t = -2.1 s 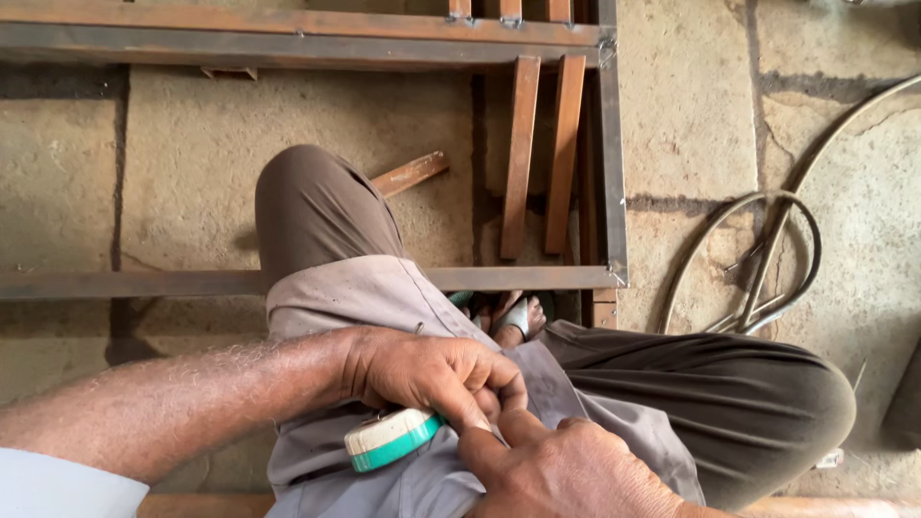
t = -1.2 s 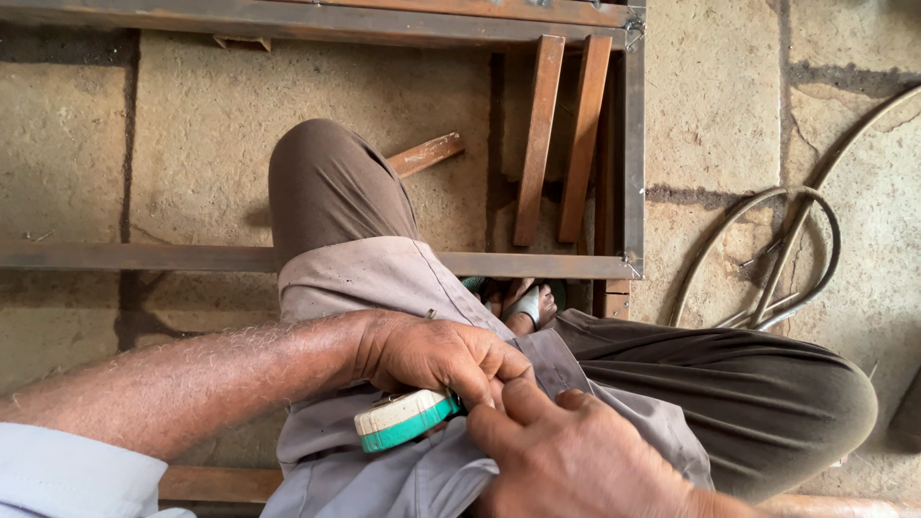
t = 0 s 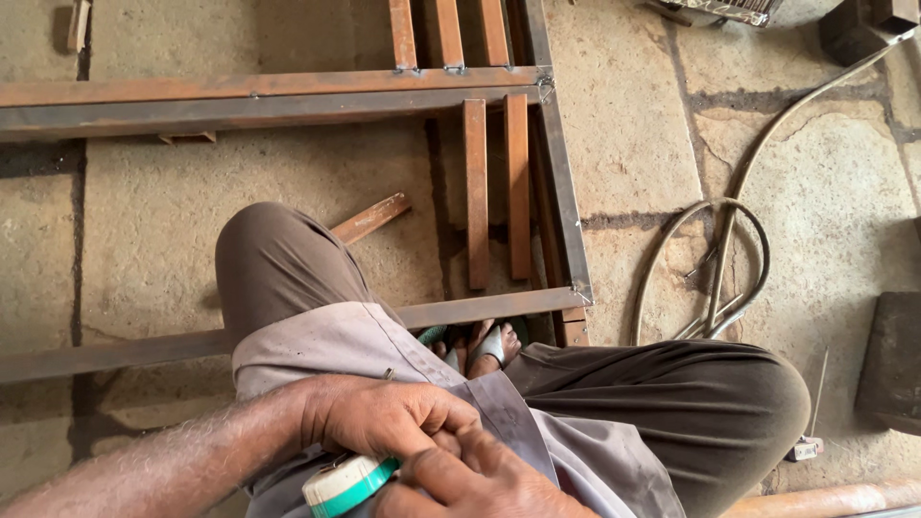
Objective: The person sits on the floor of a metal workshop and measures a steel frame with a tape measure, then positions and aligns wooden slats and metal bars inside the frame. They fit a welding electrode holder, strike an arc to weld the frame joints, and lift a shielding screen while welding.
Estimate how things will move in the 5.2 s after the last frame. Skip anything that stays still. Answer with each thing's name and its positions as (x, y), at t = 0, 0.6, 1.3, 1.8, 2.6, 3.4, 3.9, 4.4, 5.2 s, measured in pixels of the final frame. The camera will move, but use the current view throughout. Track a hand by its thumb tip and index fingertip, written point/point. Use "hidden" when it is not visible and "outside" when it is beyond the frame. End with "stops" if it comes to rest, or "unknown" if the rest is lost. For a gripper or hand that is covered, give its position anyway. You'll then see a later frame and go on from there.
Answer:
white and green tape measure: (348, 485) (399, 368) (432, 286) (446, 271) (375, 261) (375, 261) (375, 261) (375, 261) (376, 239)
thin white chalk stick: (500, 386) (537, 297) (465, 222) (536, 233) (543, 232) (543, 236) (541, 233) (540, 231) hidden
short rusty rectangular steel tube: (476, 193) (476, 193) (476, 193) (476, 193) (479, 183) (438, 163) stops
short rusty rectangular steel tube: (518, 187) (518, 187) (518, 187) (518, 187) (518, 187) (516, 191) (469, 195) (459, 198) (473, 211)
left hand: (452, 475)/(472, 472) (408, 394)/(410, 331) (437, 295)/(439, 283) (448, 292)/(433, 256) (483, 209)/(456, 198) (526, 196)/(503, 193) (472, 201)/(452, 200) (465, 213)/(441, 207) (396, 258)/(387, 225)
right hand: (441, 507)/(416, 497) (553, 282)/(538, 271) (451, 223)/(447, 231) (528, 238)/(529, 235) (553, 236)/(567, 206) (552, 248)/(566, 208) (556, 244)/(567, 206) (551, 239)/(564, 206) (545, 225)/(566, 201)

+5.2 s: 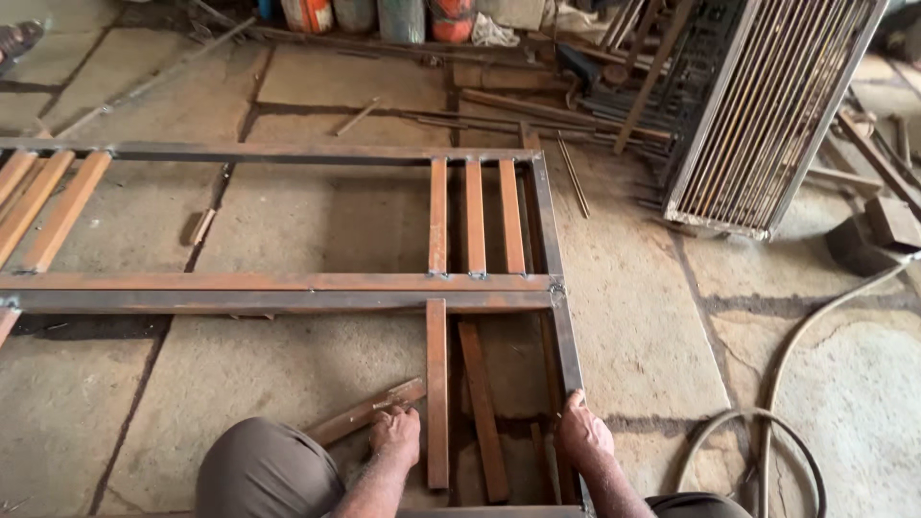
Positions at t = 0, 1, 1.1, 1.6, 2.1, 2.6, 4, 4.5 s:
white and green tape measure: (391, 419) (456, 413) (435, 402) (456, 320) (455, 314) stops
thin white chalk stick: hidden (509, 393) (519, 392) (559, 390) (566, 389) (562, 385) hidden hidden
left hand: (409, 439)/(405, 402) (479, 409)/(482, 398) (461, 391)/(464, 388) (473, 322)/(467, 323) (469, 316)/(462, 314) stops
right hand: (562, 417)/(584, 393) (499, 407)/(499, 402) (528, 386)/(527, 382) (545, 385)/(554, 387) (553, 381)/(559, 391) (553, 387)/(553, 382) (539, 320)/(541, 318) (539, 320)/(542, 318)

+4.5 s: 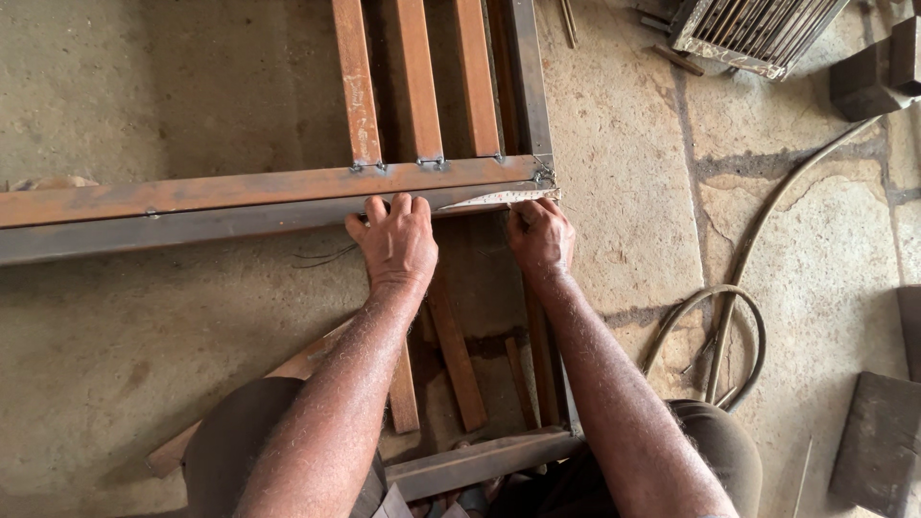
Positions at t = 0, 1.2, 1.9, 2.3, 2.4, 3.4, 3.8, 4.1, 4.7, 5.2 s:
white and green tape measure: (412, 217) (410, 216) (412, 216) (412, 215) (412, 216) (415, 239) (399, 428) (393, 459) (404, 464) (404, 466)
left hand: (415, 223)/(415, 219) (414, 222)/(418, 217) (415, 222)/(419, 213) (416, 223)/(420, 217) (417, 222)/(420, 215) (434, 237)/(425, 236) (442, 417)/(438, 402) (433, 437)/(430, 422) (444, 433)/(432, 423) (436, 433)/(427, 426)
right hand: (513, 213)/(516, 210) (515, 211)/(517, 208) (515, 210)/(518, 207) (516, 213)/(520, 216) (516, 212)/(520, 213) (606, 389)/(598, 378) (599, 433)/(595, 415) (568, 405)/(567, 393) (573, 395)/(573, 387) (584, 396)/(579, 386)

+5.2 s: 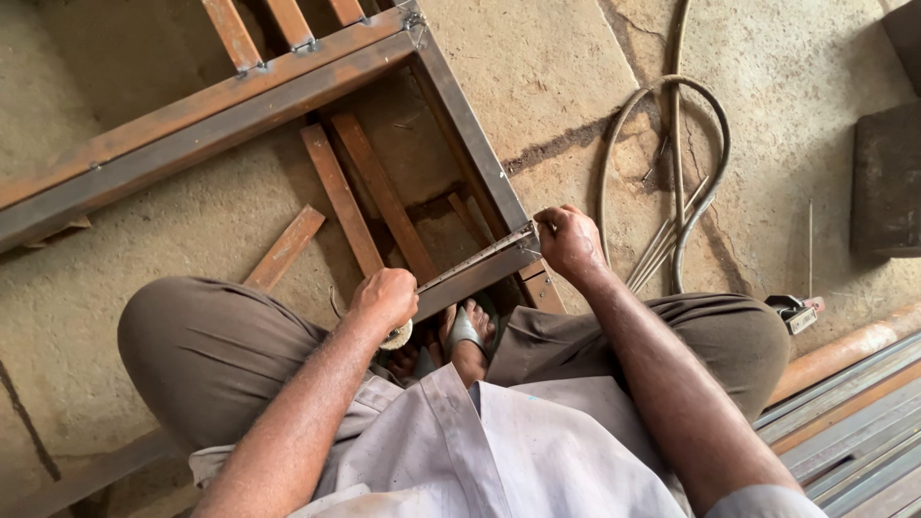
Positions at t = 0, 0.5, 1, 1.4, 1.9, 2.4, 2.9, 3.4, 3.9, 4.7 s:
right hand: (541, 225)/(537, 220) (534, 232)/(536, 227) (544, 228)/(536, 226) (509, 267)/(510, 260) (551, 235)/(549, 227) (509, 267)/(508, 259) stops

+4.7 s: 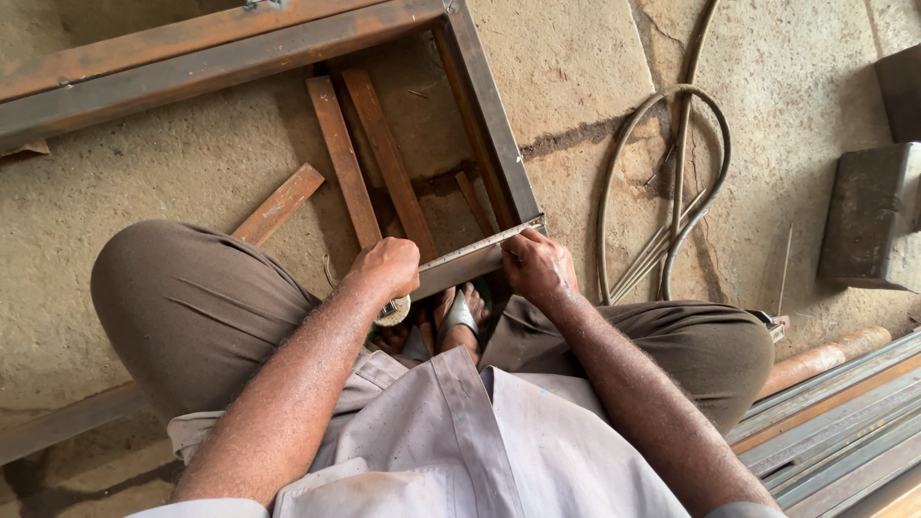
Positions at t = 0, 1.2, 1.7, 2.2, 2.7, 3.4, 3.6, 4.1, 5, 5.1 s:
white and green tape measure: (391, 308) (392, 307) (393, 307) (393, 306) (429, 281) (428, 288) (426, 283) (73, 176) (117, 308) (92, 315)
thin white chalk stick: hidden hidden hidden hidden hidden (454, 243) (452, 237) (35, 130) (58, 286) (59, 298)
left hand: (403, 273)/(401, 273) (406, 270)/(407, 270) (403, 271)/(405, 269) (406, 271)/(408, 268) (448, 234)/(450, 247) (458, 247)/(460, 257) (462, 249)/(459, 259) (27, 117)/(32, 107) (50, 259)/(17, 291) (52, 191)/(32, 204)
right hand: (507, 252)/(507, 248) (507, 253)/(507, 247) (504, 250)/(505, 246) (507, 255)/(508, 250) (490, 258)/(482, 248) (453, 267)/(466, 253) (455, 264)/(466, 252) (510, 250)/(511, 229) (539, 259)/(549, 247) (536, 256)/(542, 246)

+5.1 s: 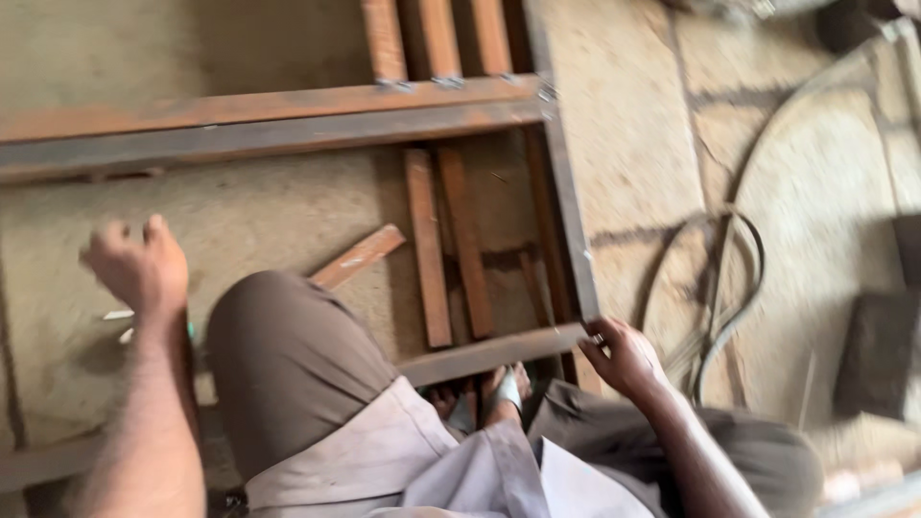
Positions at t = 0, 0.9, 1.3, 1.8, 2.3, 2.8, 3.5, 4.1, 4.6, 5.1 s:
short rusty rectangular steel tube: (465, 242) (467, 234) (524, 256) (554, 304) (533, 285) (532, 283) (568, 299) (534, 269) (537, 266) (517, 282)
left hand: (159, 212)/(135, 220) (477, 251)/(456, 244) (517, 232)/(505, 241) (523, 264)/(507, 273) (524, 259)/(503, 268) (506, 258)/(495, 262) (508, 268)/(533, 269) (501, 264)/(516, 245) (495, 263)/(509, 242) (512, 249)/(492, 244)
right hand: (584, 343)/(590, 333) (566, 367)/(567, 339) (564, 358)/(565, 314) (572, 369)/(560, 325) (575, 364)/(557, 322) (573, 350)/(558, 323) (597, 376)/(580, 337) (582, 367)/(568, 323) (561, 361)/(539, 338) (544, 366)/(531, 349)

